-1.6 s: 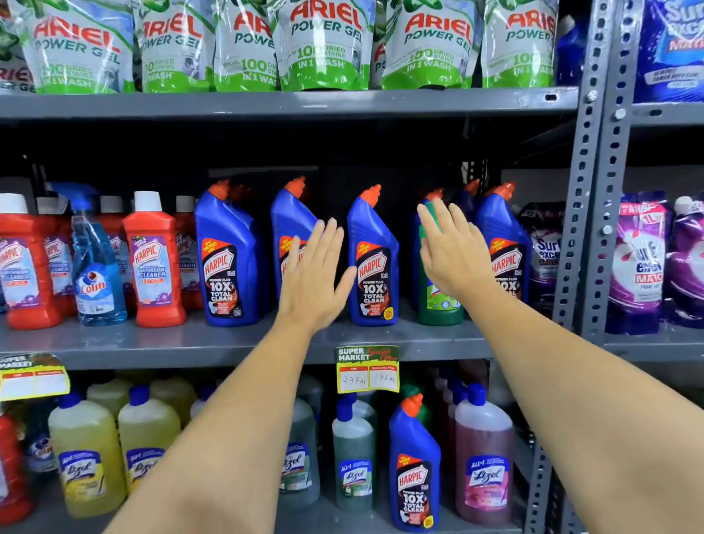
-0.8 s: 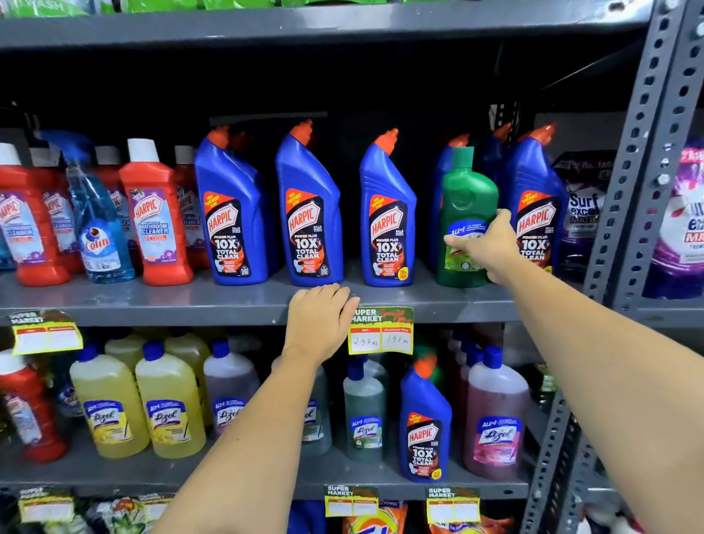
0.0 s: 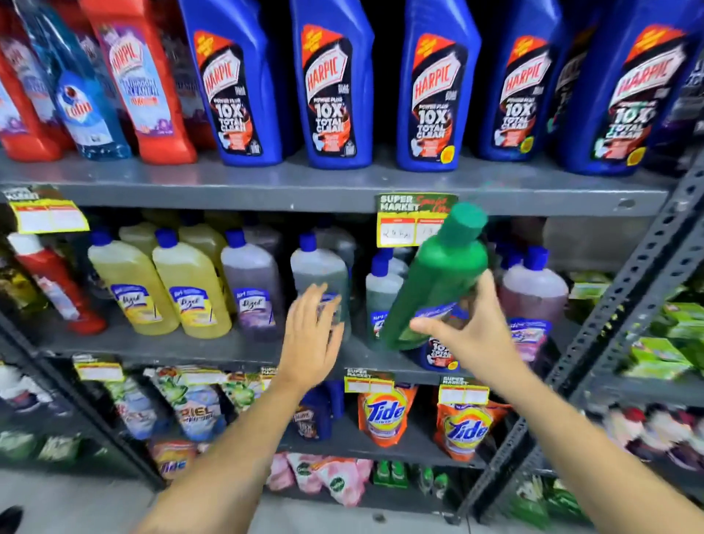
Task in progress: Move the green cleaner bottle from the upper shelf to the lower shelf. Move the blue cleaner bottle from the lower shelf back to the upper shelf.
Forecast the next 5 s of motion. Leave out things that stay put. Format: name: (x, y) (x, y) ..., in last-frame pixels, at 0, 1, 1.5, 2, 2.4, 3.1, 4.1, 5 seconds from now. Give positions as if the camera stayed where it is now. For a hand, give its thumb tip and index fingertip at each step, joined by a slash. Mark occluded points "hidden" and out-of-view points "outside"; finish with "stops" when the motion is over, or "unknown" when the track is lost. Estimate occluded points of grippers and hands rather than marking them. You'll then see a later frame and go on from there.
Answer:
green Lizol cleaner bottle: (438, 281) (384, 324) stops
blue Harpic bottle with orange cap: (442, 344) (442, 344) (447, 317) (509, 329) (631, 27) (547, 66) (530, 75) (533, 73)
left hand: (337, 321)/(333, 299) (343, 392)/(340, 367) (348, 391)/(341, 368) (366, 220)/(374, 187) (381, 199)/(384, 181) (383, 197)/(389, 178) (379, 200)/(383, 182) (378, 199)/(382, 182)
right hand: (413, 326)/(446, 277) (402, 357)/(420, 347) (432, 351)/(453, 334) (473, 371)/(499, 345) (548, 141)/(583, 116) (509, 109)/(603, 73) (475, 136)/(548, 101) (477, 148)/(557, 107)

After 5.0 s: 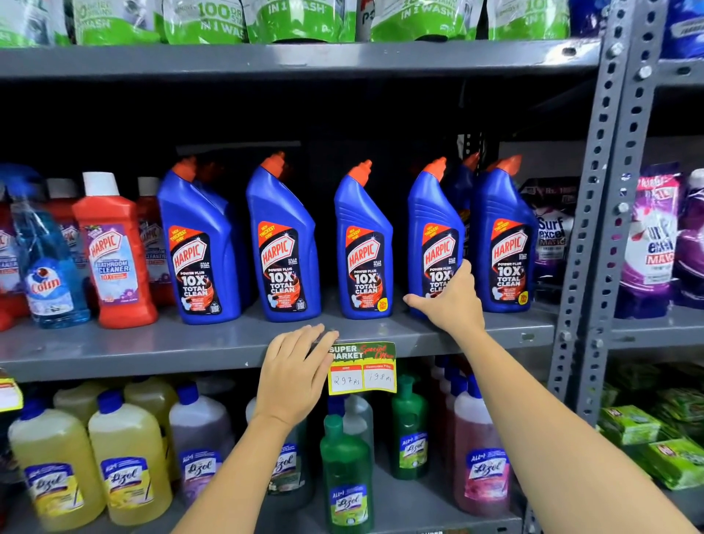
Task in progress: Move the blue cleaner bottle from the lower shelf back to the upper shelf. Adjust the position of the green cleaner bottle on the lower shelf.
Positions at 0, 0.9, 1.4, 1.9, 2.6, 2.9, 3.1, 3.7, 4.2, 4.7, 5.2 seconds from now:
green Lizol cleaner bottle: (348, 478) (348, 478) (343, 468) (380, 462) (412, 448) (411, 447) (410, 446) (409, 446) (398, 438) (398, 438) hidden
blue Harpic bottle with orange cap: (436, 241) (441, 278) (441, 278) (441, 278) (441, 278) (441, 278) (441, 278) (441, 278) (441, 278) (441, 278) hidden
left hand: (327, 349)/(330, 332) (304, 487)/(299, 459) outside outside outside outside outside outside (310, 509)/(306, 472) (113, 426)/(104, 380) outside
right hand: (405, 298)/(458, 265) (431, 386)/(435, 372) (317, 496)/(368, 444) (354, 492)/(396, 457) (386, 485)/(431, 456) (389, 488)/(431, 453) (389, 488)/(431, 455) (392, 490)/(430, 453) (366, 490)/(377, 454) (203, 358)/(217, 290) outside

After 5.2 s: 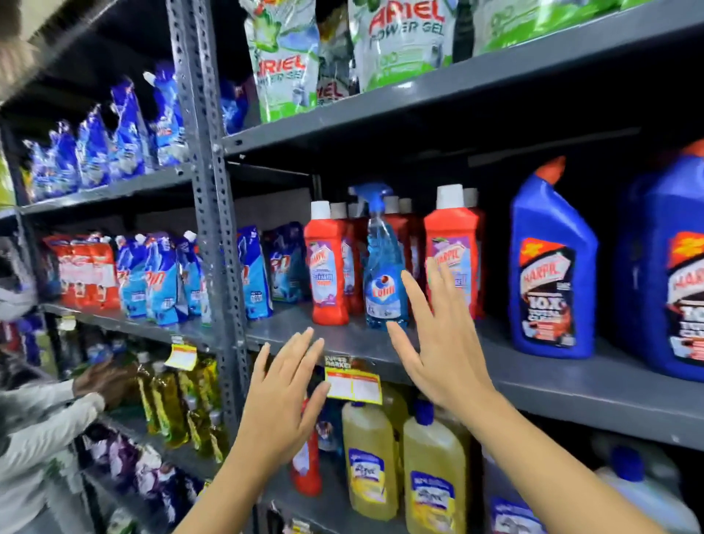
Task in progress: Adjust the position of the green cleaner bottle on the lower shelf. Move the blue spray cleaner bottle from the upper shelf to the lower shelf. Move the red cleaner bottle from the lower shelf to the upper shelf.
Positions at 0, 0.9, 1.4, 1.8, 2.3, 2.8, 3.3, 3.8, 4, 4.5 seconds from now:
blue Colin spray bottle: (384, 263) (380, 259) (376, 260) (355, 242) (298, 433) (352, 464) (355, 463) (343, 462) stops
red Harpic bottle with white cap: (306, 457) (306, 457) (306, 457) (306, 457) (306, 457) (306, 457) (306, 457) (306, 457) (306, 457) (311, 431)
left hand: (325, 380)/(321, 341) (327, 337)/(339, 336) (329, 341)/(337, 338) (328, 339)/(337, 339) (312, 506)/(326, 490) (320, 530)/(327, 531) (315, 533)/(334, 505) (302, 526)/(317, 507) (284, 523)/(291, 512) outside/(292, 506)
right hand: (394, 322)/(408, 270) (353, 271)/(399, 248) (356, 273)/(393, 256) (335, 261)/(374, 243) (291, 471)/(318, 431) (344, 485)/(377, 466) (344, 511)/(379, 478) (353, 509)/(385, 491) (303, 501)/(312, 488) (293, 450)/(315, 437)

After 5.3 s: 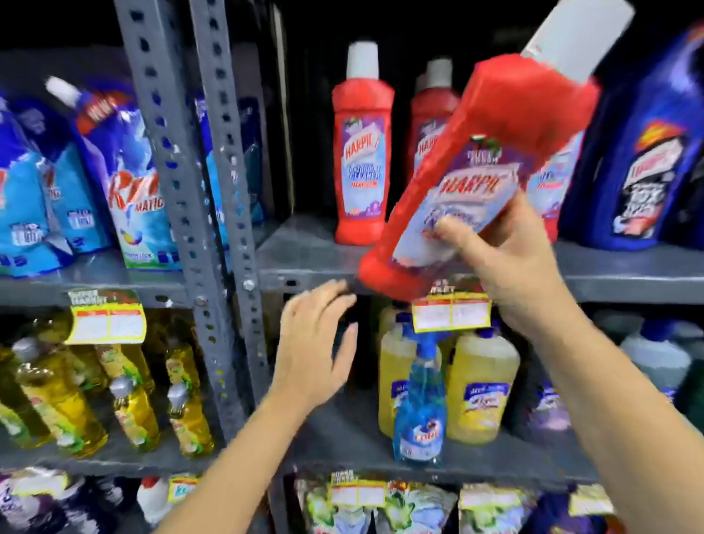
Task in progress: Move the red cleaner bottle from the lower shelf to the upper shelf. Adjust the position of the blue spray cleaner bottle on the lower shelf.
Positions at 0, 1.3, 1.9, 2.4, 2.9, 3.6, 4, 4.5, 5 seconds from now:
blue Colin spray bottle: (421, 402) (421, 402) (421, 402) (421, 402) (421, 402) (409, 393) (352, 381) (329, 370) (327, 370)
red Harpic bottle with white cap: (489, 165) (445, 155) (444, 154) (443, 154) (443, 172) stops
left hand: (351, 320)/(350, 291) (378, 264)/(359, 252) (378, 263)/(359, 251) (376, 262)/(357, 253) (337, 371)/(324, 334) (341, 494)/(332, 462) (339, 500)/(332, 459) stops
right hand: (438, 224)/(454, 192) (428, 230)/(452, 194) (411, 224)/(457, 192) (410, 225)/(460, 192) (514, 328)/(530, 311) (400, 429)/(418, 397) (341, 414)/(369, 393) (328, 402)/(342, 376) (326, 402)/(341, 376)

